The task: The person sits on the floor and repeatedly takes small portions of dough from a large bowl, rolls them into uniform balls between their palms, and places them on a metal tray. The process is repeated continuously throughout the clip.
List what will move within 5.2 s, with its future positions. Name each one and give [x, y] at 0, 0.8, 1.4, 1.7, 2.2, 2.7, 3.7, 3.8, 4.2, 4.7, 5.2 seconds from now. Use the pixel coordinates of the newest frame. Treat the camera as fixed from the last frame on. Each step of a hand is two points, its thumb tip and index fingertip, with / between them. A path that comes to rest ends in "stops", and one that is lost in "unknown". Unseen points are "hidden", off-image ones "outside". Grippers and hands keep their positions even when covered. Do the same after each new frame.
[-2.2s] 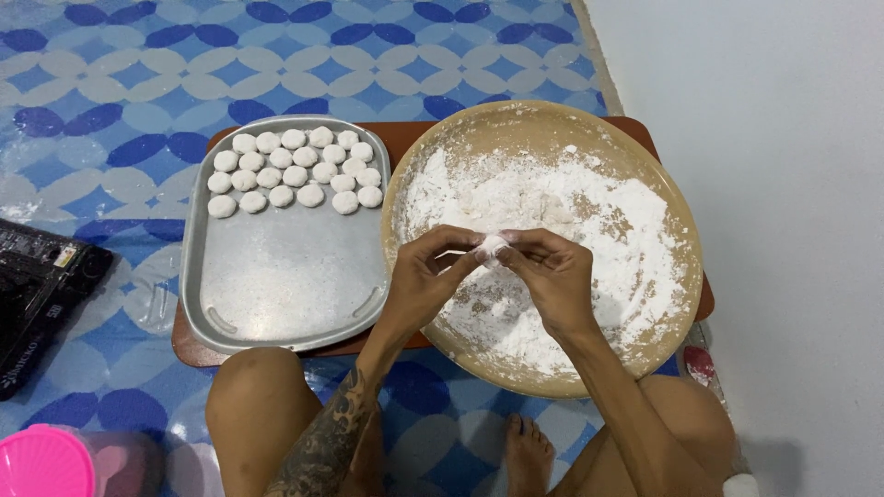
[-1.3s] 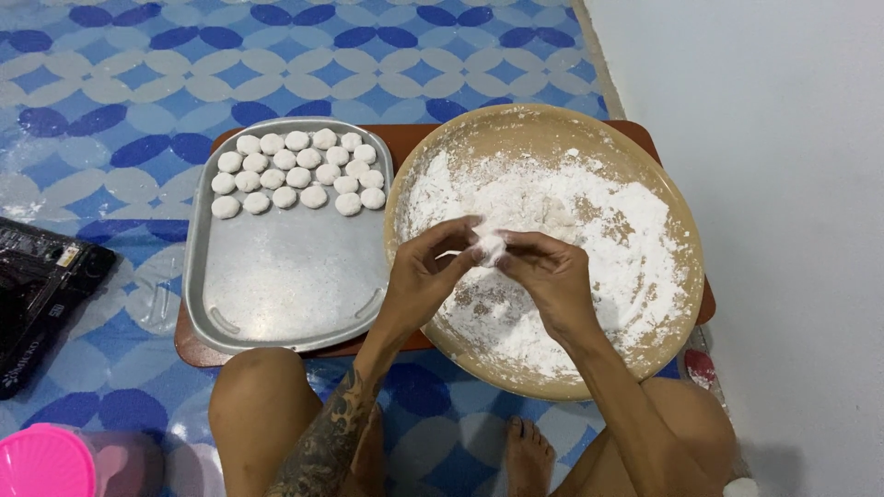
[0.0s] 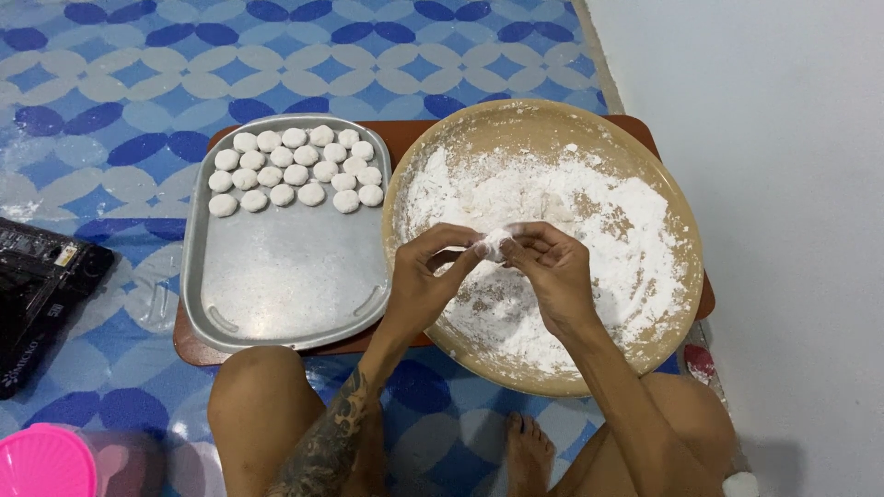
right hand: [501, 242]/[505, 231] [496, 250]/[497, 239] [495, 252]/[496, 236] [498, 252]/[499, 235] [496, 253]/[498, 231] [493, 254]/[501, 233] [495, 254]/[502, 241] [487, 262]/[496, 239] [496, 251]/[504, 234] stops

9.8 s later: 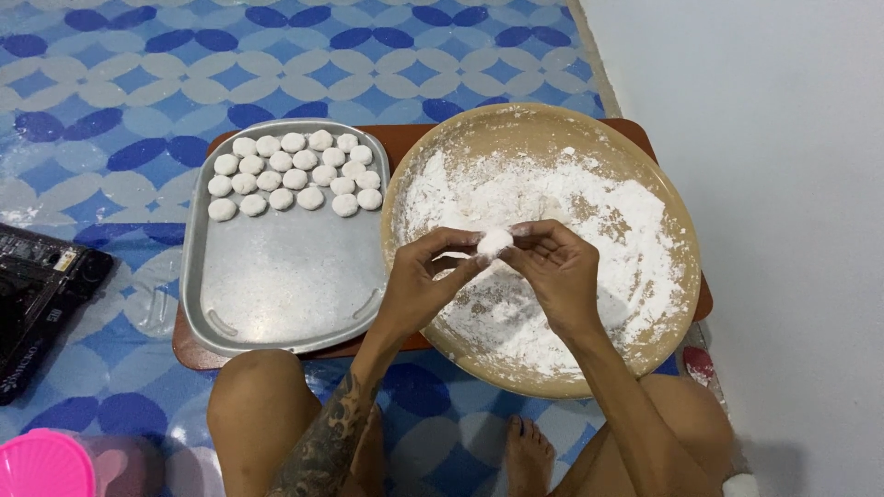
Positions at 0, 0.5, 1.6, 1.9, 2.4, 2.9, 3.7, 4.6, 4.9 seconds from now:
small white dough ball: [495, 244] [485, 244] [482, 257] [490, 251] [487, 251] [485, 249] stops
left hand: [489, 262]/[484, 239] [484, 256]/[480, 237] [483, 250]/[482, 245] [488, 267]/[483, 238] [480, 262]/[482, 240] [485, 255]/[480, 239] [482, 256]/[476, 230] [484, 253]/[483, 235] [478, 247]/[476, 231]
right hand: [499, 251]/[514, 232] [487, 257]/[489, 234] [485, 261]/[488, 244] [495, 250]/[500, 239] [487, 258]/[497, 233] [486, 261]/[497, 240] [495, 250]/[504, 233] [492, 252]/[502, 237] [488, 253]/[497, 235]

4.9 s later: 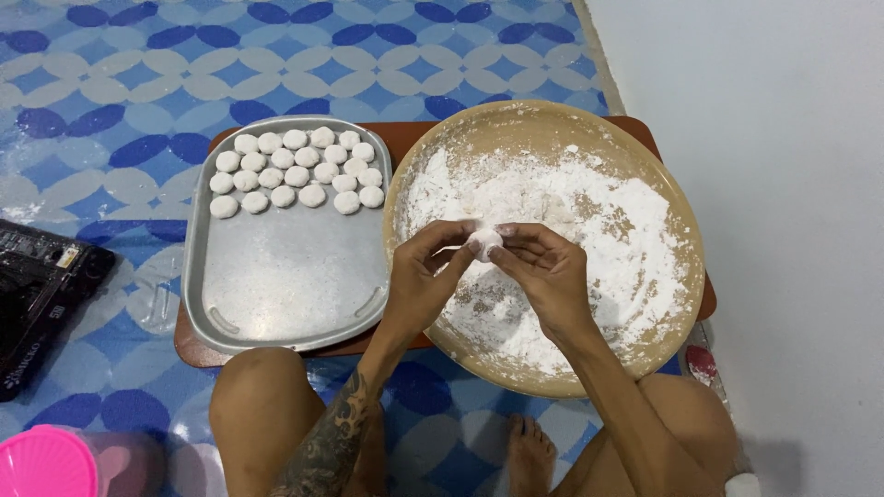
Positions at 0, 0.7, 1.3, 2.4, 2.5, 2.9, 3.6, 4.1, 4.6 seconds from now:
small white dough ball: [485, 243] [489, 249] [490, 251] [487, 252] [491, 252] [491, 252] [493, 258] [490, 258] [488, 266]
left hand: [480, 245]/[478, 230] [477, 246]/[478, 234] [487, 256]/[481, 239] [483, 255]/[478, 226] [483, 255]/[478, 228] [484, 256]/[480, 227] [492, 280]/[494, 233] [494, 275]/[490, 231] [500, 283]/[492, 244]
right hand: [489, 252]/[499, 233] [492, 258]/[509, 237] [492, 259]/[509, 237] [488, 271]/[505, 233] [490, 267]/[510, 238] [497, 263]/[512, 231] [499, 263]/[517, 231] [498, 263]/[515, 237] [491, 274]/[510, 243]

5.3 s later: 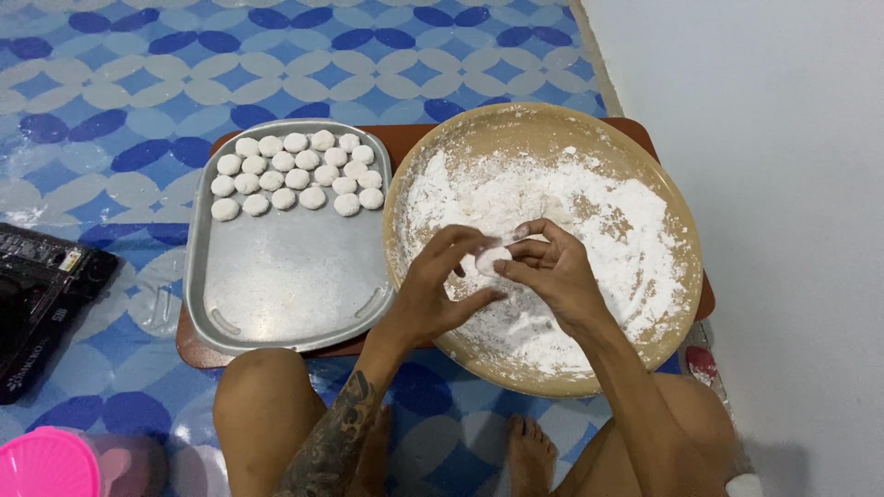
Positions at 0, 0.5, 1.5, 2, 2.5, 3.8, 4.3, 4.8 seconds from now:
left hand: [501, 289]/[498, 243] [475, 254]/[475, 232] [480, 253]/[474, 231] [483, 260]/[472, 231] [482, 263]/[476, 235] stops
right hand: [495, 269]/[514, 238] [492, 256]/[506, 239] [486, 274]/[505, 245] [496, 251]/[499, 238] [495, 251]/[497, 245] [488, 256]/[491, 246] stops

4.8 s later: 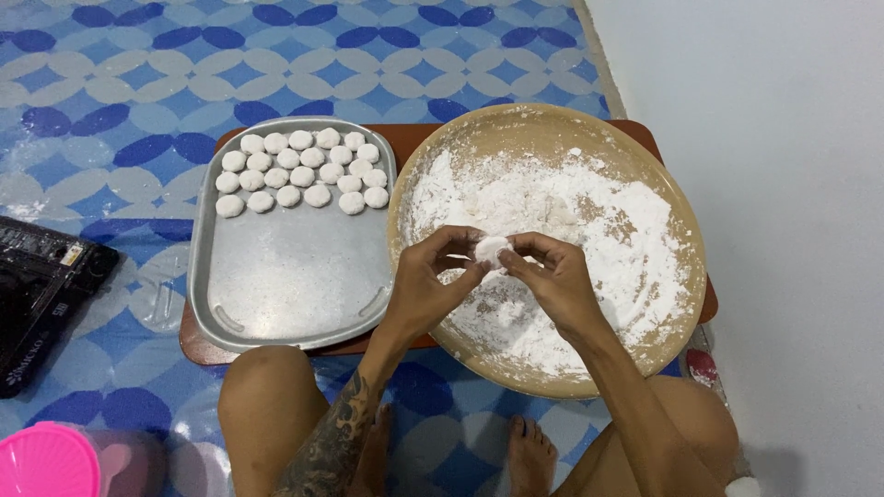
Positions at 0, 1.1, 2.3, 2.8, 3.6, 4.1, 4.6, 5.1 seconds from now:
small white dough ball: [492, 253] [483, 264] [372, 219] stops
left hand: [486, 266]/[482, 238] [484, 277]/[474, 250] [371, 275]/[368, 256] [370, 277]/[375, 258] [480, 281]/[488, 261] [476, 288]/[487, 267] [482, 288]/[493, 268] [476, 278]/[485, 258]
right hand: [497, 257]/[499, 247] [487, 262]/[490, 250] [369, 218]/[373, 207] [388, 229]/[390, 208] [522, 274]/[519, 248] [581, 225]/[590, 210] [544, 202]/[554, 186] [508, 199]/[515, 178]

